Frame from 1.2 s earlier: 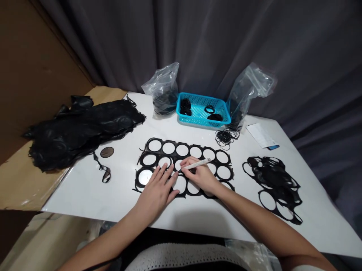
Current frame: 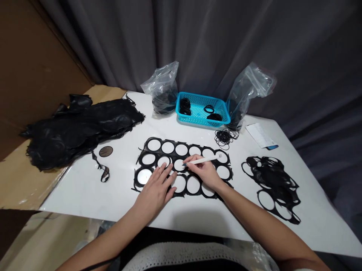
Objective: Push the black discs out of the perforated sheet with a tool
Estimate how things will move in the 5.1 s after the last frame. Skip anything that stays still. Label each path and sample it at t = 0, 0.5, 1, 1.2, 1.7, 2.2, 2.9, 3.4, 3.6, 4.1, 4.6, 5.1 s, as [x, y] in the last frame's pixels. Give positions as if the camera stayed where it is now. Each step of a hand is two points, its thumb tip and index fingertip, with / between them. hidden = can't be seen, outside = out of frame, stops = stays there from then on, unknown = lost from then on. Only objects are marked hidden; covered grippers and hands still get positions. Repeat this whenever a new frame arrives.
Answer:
white pen-shaped tool: [200, 160] [192, 168] [192, 170] [189, 179] [205, 145] [246, 146] [243, 135] [228, 139] [230, 139] [239, 136] [238, 136] [229, 132]
thin black rubber ring: hidden hidden hidden hidden [194, 148] [224, 148] [220, 141] [207, 141] stops
left hand: [174, 186]/[177, 174] [174, 186]/[177, 172] [174, 186]/[178, 173] [173, 186]/[177, 173] [172, 185]/[177, 173] [171, 182]/[175, 170] [214, 146]/[217, 146] [202, 130]/[212, 136] stops
right hand: [187, 163]/[188, 166] [182, 169]/[184, 174] [181, 170]/[182, 174] [180, 175]/[176, 176] [202, 144]/[198, 147] [231, 143]/[231, 148] [228, 134]/[227, 138] [225, 131]/[230, 132] [228, 130]/[233, 133] [233, 126]/[239, 131] [236, 128]/[241, 132] [228, 126]/[233, 129]

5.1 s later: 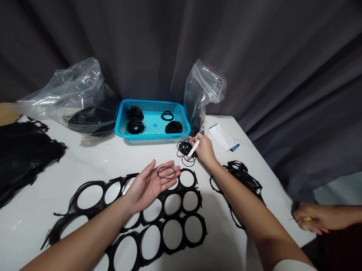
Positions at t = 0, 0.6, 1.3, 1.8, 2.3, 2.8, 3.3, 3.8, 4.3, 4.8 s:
white pen-shaped tool: [193, 148] [209, 177] [205, 193] [205, 152] [208, 210] [202, 260] [171, 213] [138, 131] [132, 211] [132, 188]
black perforated rubber sheet: [141, 214] [141, 214] [141, 214] [141, 214] [141, 214] [141, 214] [141, 214] [141, 214] [144, 220] [144, 221]
thin black rubber ring: [166, 172] [174, 179] [173, 180] [163, 176] [167, 201] [141, 264] [138, 203] [132, 131] hidden hidden
left hand: [157, 160]/[174, 163] [172, 169]/[178, 171] [175, 179]/[174, 176] [162, 165]/[173, 168] [161, 181]/[181, 183] outside/[159, 232] outside/[92, 264] outside/[79, 251] [72, 217]/[78, 202] [55, 224]/[63, 209]
right hand: [191, 141]/[196, 144] [181, 168]/[197, 168] [175, 190]/[191, 182] [200, 144]/[209, 148] [173, 198]/[195, 193] [152, 256]/[183, 234] [139, 198]/[165, 196] [134, 129]/[141, 127] [112, 209]/[132, 203] [99, 185]/[105, 186]

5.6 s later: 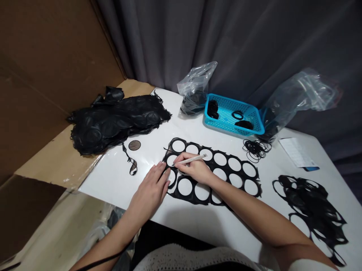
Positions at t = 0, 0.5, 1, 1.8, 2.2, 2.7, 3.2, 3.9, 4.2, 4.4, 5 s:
white pen-shaped tool: [189, 160] [188, 161] [183, 180] [227, 165] [190, 185] [255, 174] [273, 193] [269, 193] [260, 181] [272, 146] [220, 102]
thin black rubber ring: hidden hidden hidden [207, 171] [174, 185] [225, 176] [241, 193] [229, 191] [227, 189] [242, 148] [212, 109]
left hand: [169, 181]/[172, 170] [170, 182]/[172, 172] [171, 181]/[172, 169] [162, 196]/[167, 189] [164, 204]/[170, 191] [164, 202]/[169, 192] [185, 208]/[194, 200] [214, 173]/[229, 181] [209, 175]/[216, 175] [173, 164]/[175, 160] [158, 154]/[160, 154]
right hand: [176, 165]/[177, 166] [174, 166]/[176, 168] [173, 172]/[171, 172] [217, 164]/[220, 165] [174, 189]/[177, 194] [233, 167]/[237, 171] [254, 188]/[256, 191] [254, 196]/[255, 196] [243, 184]/[242, 185] [249, 146]/[252, 150] [212, 109]/[214, 110]

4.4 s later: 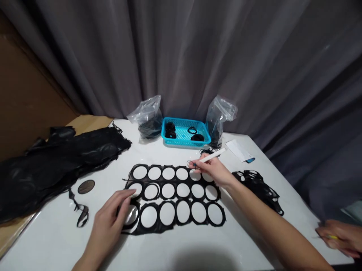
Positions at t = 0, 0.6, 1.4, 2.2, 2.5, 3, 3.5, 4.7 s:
white pen-shaped tool: [210, 157] [174, 127] [158, 171] [148, 188] [144, 212] [170, 166] [149, 208] [152, 192]
thin black rubber ring: [192, 164] [169, 134] hidden hidden hidden hidden hidden hidden
left hand: [131, 200]/[136, 193] [114, 193]/[119, 192] [133, 212]/[138, 201] [133, 220]/[136, 205] [133, 220]/[138, 204] [128, 220]/[133, 206] [130, 252]/[133, 235] [128, 254]/[135, 234]
right hand: [194, 161]/[201, 163] [169, 133]/[171, 134] [145, 181]/[146, 182] [136, 198]/[140, 200] [137, 199]/[134, 203] [158, 175]/[161, 177] [134, 222]/[135, 227] [144, 191]/[143, 196]

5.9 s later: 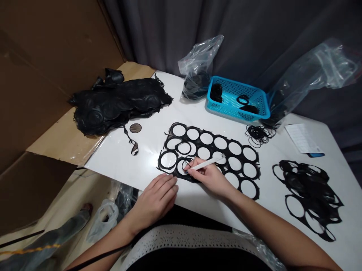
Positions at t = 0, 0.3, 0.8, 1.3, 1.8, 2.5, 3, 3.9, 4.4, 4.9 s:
white pen-shaped tool: [204, 164] [203, 168] [196, 189] [246, 139] [219, 170] [277, 163] [302, 176] [340, 187] [350, 173] [190, 126]
small bunch of black rubber rings: [187, 164] [186, 164] [184, 166] [221, 142] [202, 165] [241, 160] [268, 167] [292, 179] [303, 167] [179, 128]
left hand: [173, 194]/[181, 188] [179, 195]/[183, 187] [179, 194]/[184, 186] [179, 194]/[183, 186] [191, 192]/[197, 178] [191, 190]/[197, 178] [193, 172]/[200, 164] [165, 152]/[166, 137] [175, 146]/[175, 134] [175, 147]/[175, 138]
right hand: [187, 169]/[191, 173] [186, 172]/[189, 177] [185, 182]/[181, 186] [226, 135]/[229, 142] [203, 173]/[207, 179] [250, 157]/[253, 163] [284, 166]/[285, 169] [299, 177]/[304, 178] [307, 162]/[312, 168] [178, 131]/[179, 133]

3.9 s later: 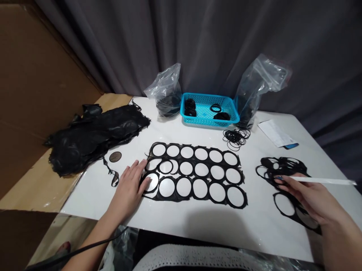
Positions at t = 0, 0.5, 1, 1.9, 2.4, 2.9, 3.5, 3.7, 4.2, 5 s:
white pen-shaped tool: [317, 180] [316, 166] [169, 147] [184, 126] [182, 148] [181, 153] [204, 131] [196, 147] [196, 149] [227, 127]
small bunch of black rubber rings: [276, 179] [279, 167] [159, 151] [173, 130] [171, 152] [170, 152] [188, 136] [184, 149] [182, 149] [218, 125]
left hand: [148, 177]/[148, 162] [156, 170]/[156, 157] [159, 170]/[158, 160] [157, 166]/[153, 156] [172, 172]/[170, 159] [171, 171]/[171, 159] [174, 166]/[171, 157] [183, 169]/[182, 156] stops
right hand: [281, 176]/[286, 177] [280, 162]/[287, 166] [158, 154]/[160, 155] [175, 130]/[178, 134] [171, 154]/[172, 157] [171, 157]/[171, 161] [194, 134]/[194, 138] [185, 151]/[186, 155] [185, 153]/[186, 157] [220, 125]/[217, 127]

